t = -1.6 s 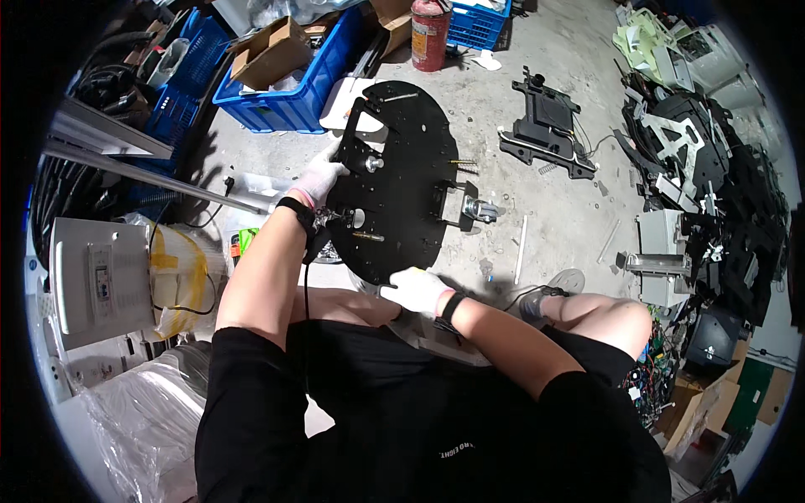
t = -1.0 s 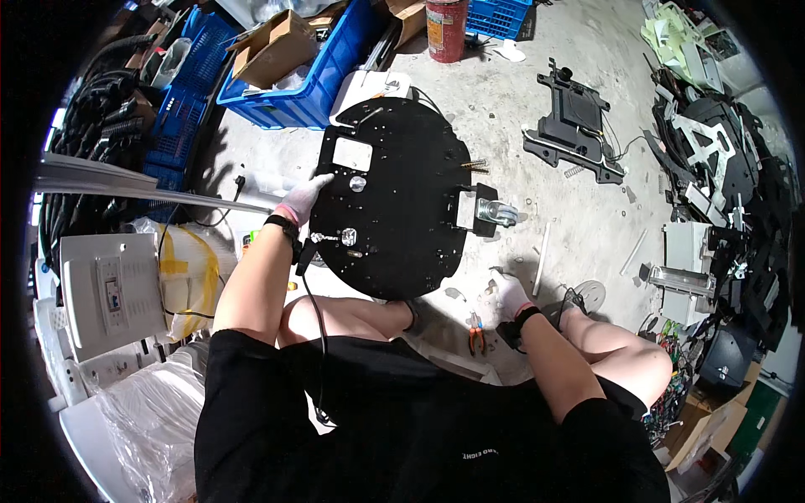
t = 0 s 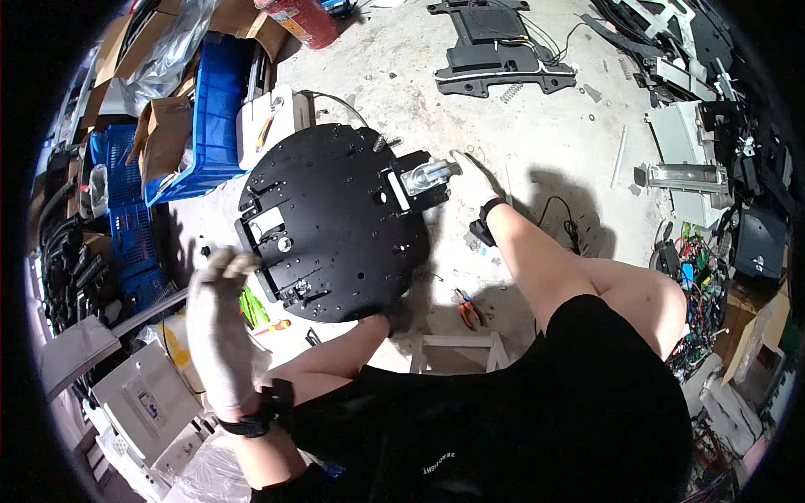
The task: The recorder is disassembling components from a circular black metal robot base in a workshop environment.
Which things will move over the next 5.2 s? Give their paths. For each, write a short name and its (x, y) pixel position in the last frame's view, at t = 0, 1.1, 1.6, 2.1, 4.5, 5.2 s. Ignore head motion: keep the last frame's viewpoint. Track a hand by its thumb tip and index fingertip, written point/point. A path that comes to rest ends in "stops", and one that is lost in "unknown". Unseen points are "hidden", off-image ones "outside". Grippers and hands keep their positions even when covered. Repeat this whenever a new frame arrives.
black L-shaped hex key: hidden (465, 189) (470, 174) hidden (209, 56) (478, 163)
silver swivel caster wheel: (429, 176) (436, 192) (445, 193) (435, 179) (362, 396) (453, 178)
left hand: (211, 286)/(227, 249) (433, 196)/(432, 174) (442, 198)/(431, 179) (187, 237)/(197, 211) (77, 306)/(91, 217) (462, 172)/(469, 175)
right hand: (452, 179)/(449, 160) (461, 191)/(460, 192) (467, 175)/(467, 173) (437, 173)/(460, 182) unknown

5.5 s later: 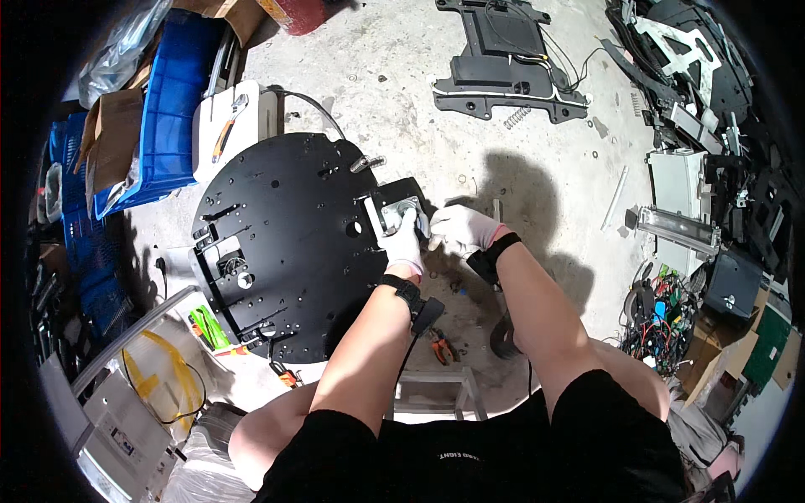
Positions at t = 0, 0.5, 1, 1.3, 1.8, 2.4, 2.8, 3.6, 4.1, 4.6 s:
silver swivel caster wheel: (404, 215) (411, 211) (423, 205) (403, 213) (406, 212) (409, 208) (404, 211) (410, 212) (410, 209) (416, 213)
left hand: (416, 210)/(398, 215) (395, 205)/(389, 197) (412, 212)/(405, 208) (411, 211)/(395, 196) (419, 207)/(411, 205) (420, 203)/(415, 204) (415, 205)/(412, 206) (418, 206)/(418, 208) (414, 204)/(412, 205) (423, 206)/(418, 205)
right hand: (448, 240)/(441, 236) (432, 222)/(434, 224) (450, 212)/(447, 212) (418, 199)/(415, 199) (429, 219)/(434, 225) (428, 221)/(429, 226) (426, 222)/(427, 229) (427, 245)/(439, 227) (421, 240)/(433, 225) (435, 213)/(436, 222)

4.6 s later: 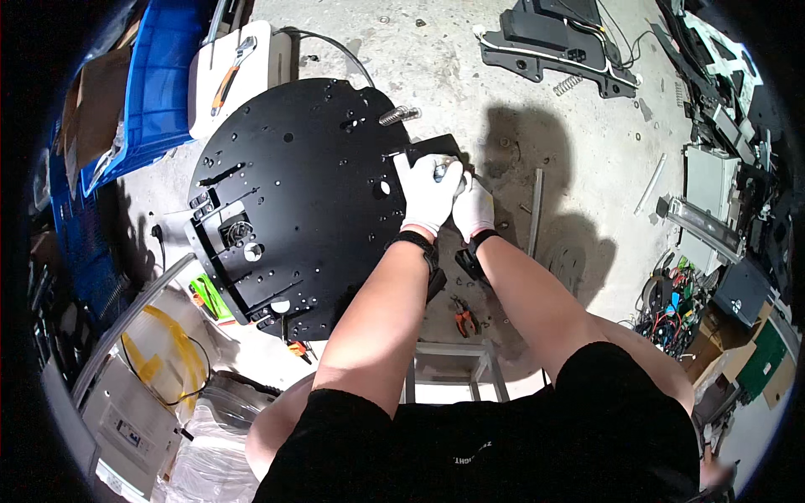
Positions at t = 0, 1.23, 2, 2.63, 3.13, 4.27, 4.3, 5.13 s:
left hand: (457, 165)/(449, 163) (456, 171)/(448, 165) (447, 169)/(442, 163) (455, 165)/(452, 163) (440, 166)/(439, 163) (443, 158)/(442, 155) (442, 157)/(440, 154) (434, 165)/(433, 162)
right hand: (464, 173)/(462, 182) (465, 178)/(462, 185) (470, 173)/(458, 196) (454, 200)/(452, 204) (446, 210)/(439, 202) (465, 177)/(466, 168) (466, 174)/(468, 165) (496, 130)/(485, 137)

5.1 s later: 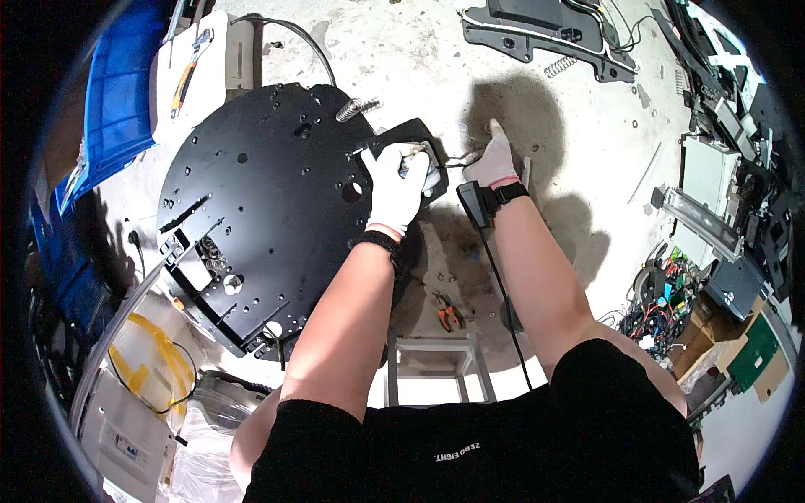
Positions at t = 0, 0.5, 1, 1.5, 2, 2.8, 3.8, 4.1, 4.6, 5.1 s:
black L-shaped hex key: (458, 165) (392, 132) (407, 128) (467, 115) (498, 111) (440, 200) (435, 204) (453, 168) (465, 181) (444, 172)
silver swivel caster wheel: (416, 166) (420, 167) (425, 160) (423, 164) (432, 162) (426, 163) (426, 163) (438, 158) (429, 164) (429, 163)
left hand: (417, 157)/(417, 154) (421, 159)/(421, 154) (419, 159)/(414, 155) (423, 155)/(422, 155) (427, 152)/(426, 151) (420, 152)/(420, 152) (422, 154)/(420, 152) (434, 154)/(431, 148) (424, 154)/(422, 150) (423, 154)/(421, 148)
right hand: (486, 118)/(475, 125) (404, 100)/(419, 87) (416, 135)/(410, 126) (463, 128)/(453, 132) (491, 130)/(479, 126) (447, 174)/(438, 182) (443, 169)/(435, 167) (450, 170)/(447, 159) (459, 189)/(457, 181) (444, 177)/(437, 170)

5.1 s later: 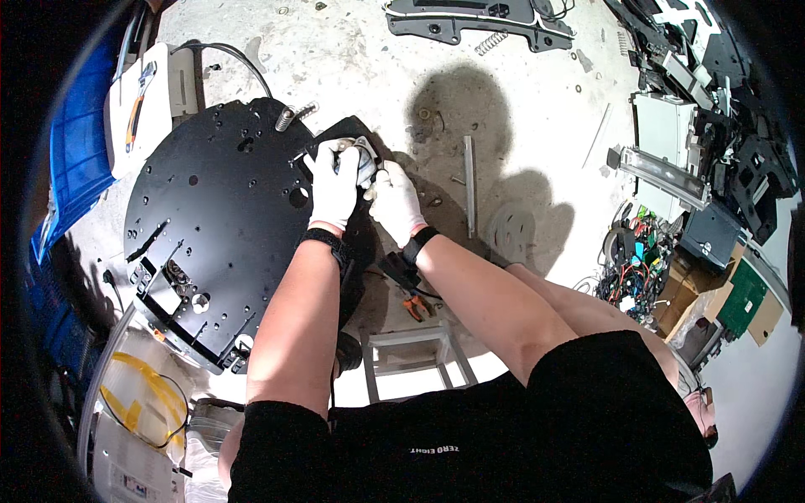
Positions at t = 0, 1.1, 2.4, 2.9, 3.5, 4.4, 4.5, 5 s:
black L-shaped hex key: (377, 167) (371, 164) (431, 143) (270, 129) (345, 136) (354, 101) (334, 71) (260, 105)
silver swivel caster wheel: (360, 161) (354, 164) (389, 151) (375, 158) (361, 165) (350, 157) (354, 154) (357, 156)
left hand: (352, 153)/(350, 148) (350, 150)/(351, 149) (384, 138)/(384, 138) (333, 160)/(343, 148) (355, 155)/(350, 150) (363, 153)/(356, 149) (368, 154)/(362, 148) (355, 157)/(348, 144)
right hand: (378, 172)/(371, 166) (361, 202)/(375, 157) (443, 133)/(439, 135) (285, 132)/(288, 124) (359, 141)/(356, 138) (376, 119)/(372, 104) (345, 103)/(338, 88) (281, 129)/(288, 117)

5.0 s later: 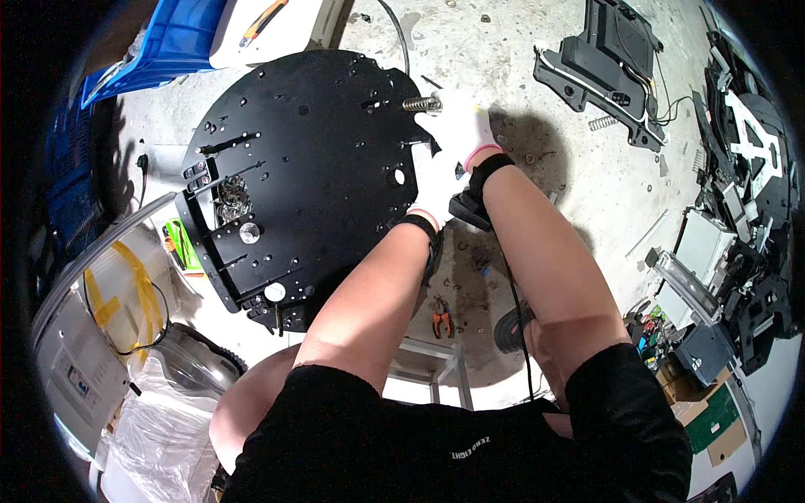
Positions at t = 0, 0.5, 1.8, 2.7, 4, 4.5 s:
black L-shaped hex key: (433, 84) (659, 185) (506, 228) (663, 193) (768, 384) (768, 379)
left hand: (479, 173)/(476, 160) (484, 173)/(483, 170) (486, 148)/(487, 149) (67, 358)/(66, 317) (79, 291)/(78, 254) (74, 299)/(73, 260)
right hand: (441, 116)/(449, 109) (641, 167)/(637, 160) (501, 231)/(501, 230) (678, 207)/(664, 207) (768, 380)/(761, 386) (764, 380)/(760, 387)

